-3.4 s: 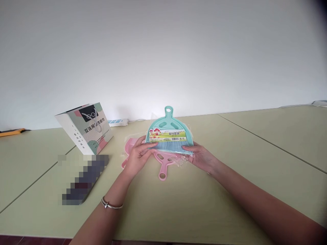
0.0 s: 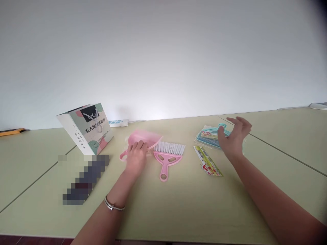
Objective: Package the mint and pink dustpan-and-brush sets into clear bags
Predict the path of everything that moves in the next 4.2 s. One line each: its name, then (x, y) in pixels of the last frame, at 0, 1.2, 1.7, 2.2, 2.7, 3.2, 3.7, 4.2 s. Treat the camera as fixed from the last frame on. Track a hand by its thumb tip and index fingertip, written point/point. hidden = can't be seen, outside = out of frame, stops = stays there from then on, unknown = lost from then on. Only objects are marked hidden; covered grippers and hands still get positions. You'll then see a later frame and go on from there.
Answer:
pink dustpan: (143, 140) (147, 139) (137, 136) (168, 154) (169, 157) (168, 174) (168, 165) (164, 159)
pink brush with white bristles: (168, 156) (165, 158) (166, 154) (173, 152) (170, 153) (167, 165) (168, 159) (163, 155)
left hand: (142, 151)/(149, 152) (133, 139)/(134, 137) (123, 138)/(124, 134) (159, 145)/(163, 140) (165, 148)/(164, 147) (162, 149)/(155, 159) (163, 151)/(162, 152) (158, 147)/(156, 148)

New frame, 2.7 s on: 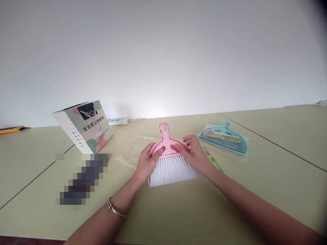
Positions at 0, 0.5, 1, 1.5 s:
pink dustpan: (169, 157) (168, 175) (168, 166) (163, 160)
pink brush with white bristles: (169, 155) (166, 168) (167, 161) (162, 155)
left hand: (165, 148)/(164, 147) (162, 149)/(154, 159) (162, 151)/(162, 152) (157, 146)/(156, 147)
right hand: (176, 144)/(181, 142) (169, 153)/(167, 158) (179, 145)/(177, 151) (203, 171)/(205, 167)

